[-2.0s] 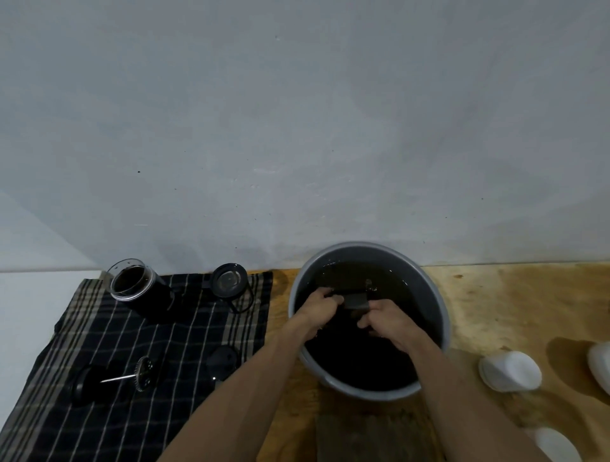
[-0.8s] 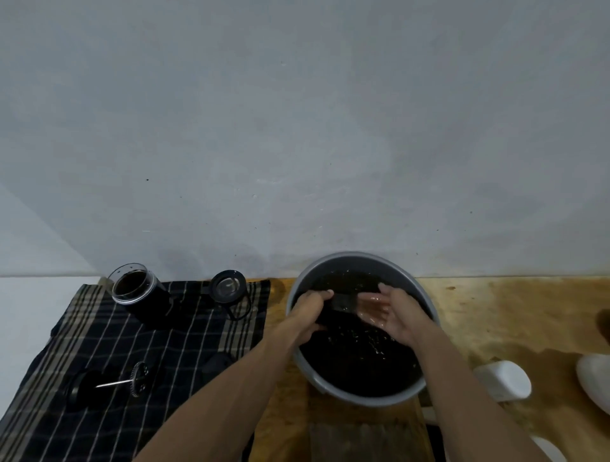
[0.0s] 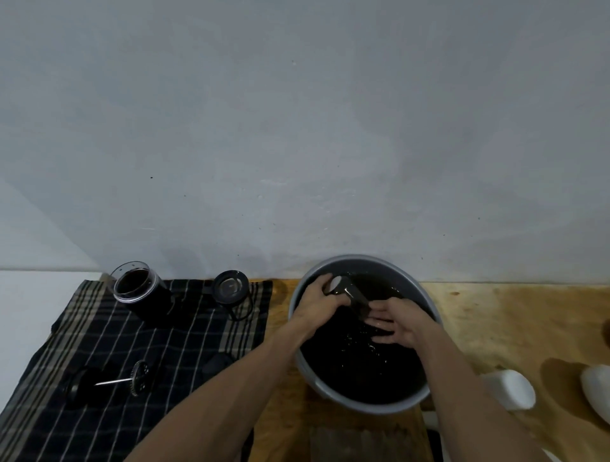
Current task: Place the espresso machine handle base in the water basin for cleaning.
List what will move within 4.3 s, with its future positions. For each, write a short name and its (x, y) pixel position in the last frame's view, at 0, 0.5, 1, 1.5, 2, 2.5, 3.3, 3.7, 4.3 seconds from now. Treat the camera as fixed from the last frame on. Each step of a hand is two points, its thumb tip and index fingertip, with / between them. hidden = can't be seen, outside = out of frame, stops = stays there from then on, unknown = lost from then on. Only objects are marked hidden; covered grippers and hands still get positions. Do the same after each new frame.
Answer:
dark cup with white round base: (347, 292) (373, 268) (367, 299) (253, 275) (182, 335) (170, 346) stops
black espresso machine body with clear top: (143, 293) (143, 293) (143, 293) (143, 293) (143, 293) (143, 293) (109, 253) (140, 252) (118, 239)
black cylindrical handle base: hidden hidden hidden hidden hidden hidden (135, 300) (174, 290) (147, 288)
left hand: (351, 296)/(336, 275) (375, 278)/(375, 254) (364, 322)/(368, 264) (250, 295)/(261, 248) (172, 360)/(181, 313) (147, 352)/(134, 327) (88, 235)/(113, 231) (124, 230)/(124, 235) (110, 214)/(105, 208)
right hand: (371, 310)/(364, 310) (359, 308)/(373, 276) (355, 334)/(378, 292) (259, 309)/(268, 268) (195, 347)/(195, 319) (205, 331)/(203, 309) (115, 336)/(128, 322) (171, 311)/(183, 297) (173, 294)/(165, 283)

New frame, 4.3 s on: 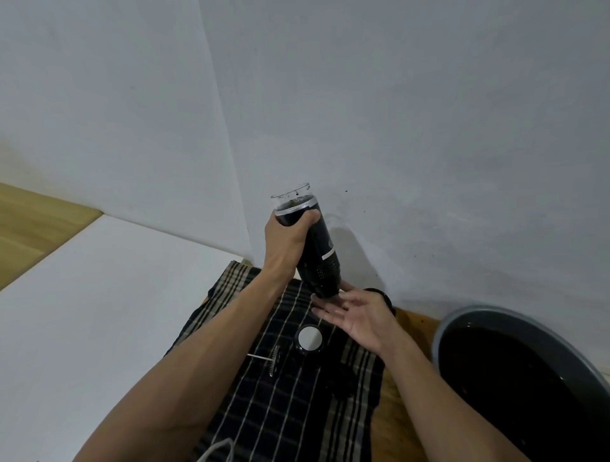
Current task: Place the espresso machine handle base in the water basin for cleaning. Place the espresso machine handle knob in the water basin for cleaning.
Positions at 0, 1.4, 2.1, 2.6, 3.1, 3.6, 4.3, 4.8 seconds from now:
black espresso machine body with clear top: (307, 235) (272, 284) stops
black cylindrical handle base: (325, 284) (338, 287) (330, 295) (331, 323) (309, 377) (304, 384) (307, 381) (310, 379)
small black filter insert: hidden hidden hidden hidden (331, 343) (350, 325) (468, 339) (496, 347)
left hand: (316, 214)/(307, 208) (294, 297)/(268, 278) (341, 323)/(329, 284) (342, 350)/(335, 309) (317, 405)/(303, 362) (317, 405)/(295, 367) (479, 360)/(471, 330) (508, 369)/(504, 344)
right hand: (338, 296)/(326, 283) (332, 316)/(330, 277) (323, 312)/(342, 280) (340, 338)/(337, 313) (332, 361)/(325, 330) (347, 343)/(341, 312) (486, 346)/(472, 326) (511, 362)/(494, 331)

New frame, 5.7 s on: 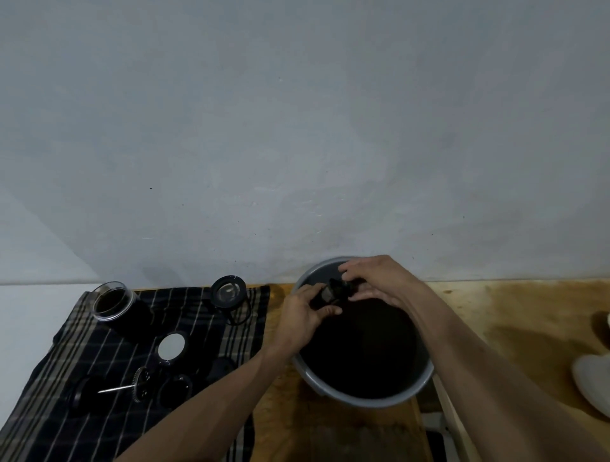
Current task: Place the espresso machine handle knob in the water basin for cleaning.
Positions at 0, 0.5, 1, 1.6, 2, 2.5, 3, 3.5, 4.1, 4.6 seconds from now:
small black filter insert: (332, 292) (335, 295) (335, 315) (336, 310) (332, 306) (331, 306) (331, 309) (329, 311) (332, 303) (333, 310)
left hand: (342, 306)/(333, 286) (332, 288)/(336, 289) (336, 305)/(346, 311) (337, 300)/(346, 303) (329, 298)/(333, 301) (328, 297)/(331, 299) (322, 293)/(331, 303) (324, 304)/(335, 298) (321, 303)/(330, 293) (331, 295)/(335, 297)
right hand: (343, 280)/(339, 273) (369, 280)/(367, 278) (360, 294)/(349, 301) (361, 292)/(350, 298) (377, 324)/(372, 323) (373, 324)/(370, 326) (372, 308)/(361, 308) (359, 305)/(345, 299) (362, 304)/(348, 302) (365, 316)/(347, 300)

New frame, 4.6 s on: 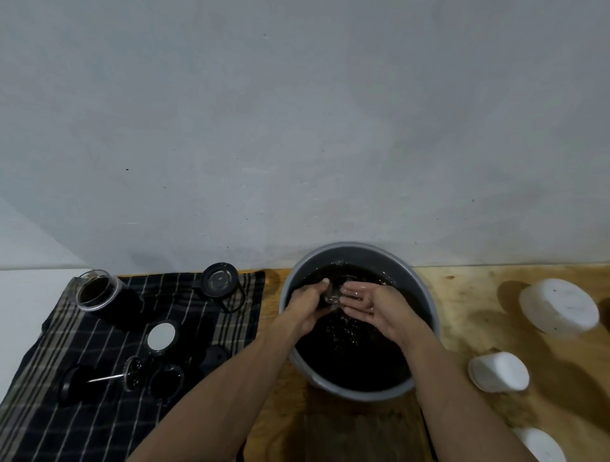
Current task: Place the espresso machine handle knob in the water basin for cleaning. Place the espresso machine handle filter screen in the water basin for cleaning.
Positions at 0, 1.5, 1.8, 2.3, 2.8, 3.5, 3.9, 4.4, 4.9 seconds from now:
small black filter insert: (331, 298) (345, 284) (333, 293) (329, 303) (330, 299) (338, 291) (336, 288) (331, 300) (327, 304)
left hand: (328, 283)/(333, 285) (344, 286)/(337, 270) (329, 277)/(330, 289) (327, 294)/(338, 294) (330, 290)/(338, 288) (339, 282)/(336, 285) (336, 280)/(326, 281) (328, 286)/(329, 295) (321, 295)/(324, 294)
right hand: (364, 306)/(345, 289) (358, 304)/(348, 292) (371, 299)/(369, 308) (345, 289)/(339, 294) (359, 301)/(344, 289) (354, 319)/(339, 289) (360, 319)/(343, 304) (367, 306)/(361, 306) (367, 308)/(363, 307)

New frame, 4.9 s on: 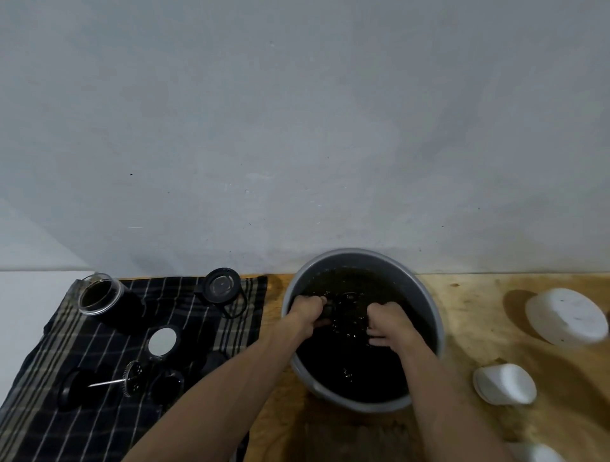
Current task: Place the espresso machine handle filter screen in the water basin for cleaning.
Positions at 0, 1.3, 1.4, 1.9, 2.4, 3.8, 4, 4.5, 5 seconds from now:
small black filter insert: (329, 311) (343, 296) (342, 302) (350, 297) (358, 292) (347, 309) (351, 294) (246, 322) (199, 414)
left hand: (324, 301)/(326, 301) (341, 284)/(342, 294) (341, 287)/(341, 297) (351, 283)/(343, 290) (362, 298)/(353, 262) (355, 285)/(348, 309) (349, 284)/(350, 289) (258, 303)/(252, 304) (202, 411)/(203, 409)
right hand: (370, 316)/(365, 314) (352, 316)/(338, 298) (355, 321)/(339, 318) (366, 314)/(351, 302) (364, 315)/(370, 296) (362, 298)/(358, 298) (364, 289)/(361, 290) (271, 304)/(278, 303) (232, 399)/(231, 396)

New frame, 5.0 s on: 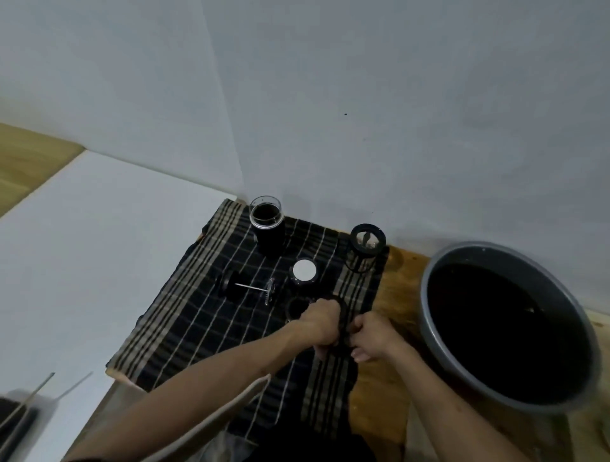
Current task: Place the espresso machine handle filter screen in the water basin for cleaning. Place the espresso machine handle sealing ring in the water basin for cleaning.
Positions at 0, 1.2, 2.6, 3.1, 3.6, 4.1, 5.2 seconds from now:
black cylindrical handle base: (298, 309) (437, 262) (475, 285) (467, 294) (467, 291) (464, 291) (511, 274)
left hand: (330, 338)/(330, 338) (440, 240)/(446, 263) (484, 309)/(484, 277) (470, 274)/(470, 287) (466, 272)/(469, 286) (462, 269)/(469, 289) (529, 296)/(516, 239)
right hand: (352, 339)/(349, 337) (464, 262)/(460, 261) (510, 291)/(502, 289) (523, 301)/(498, 300) (516, 325)/(505, 324) (528, 316)/(514, 317) (511, 306)/(527, 290)

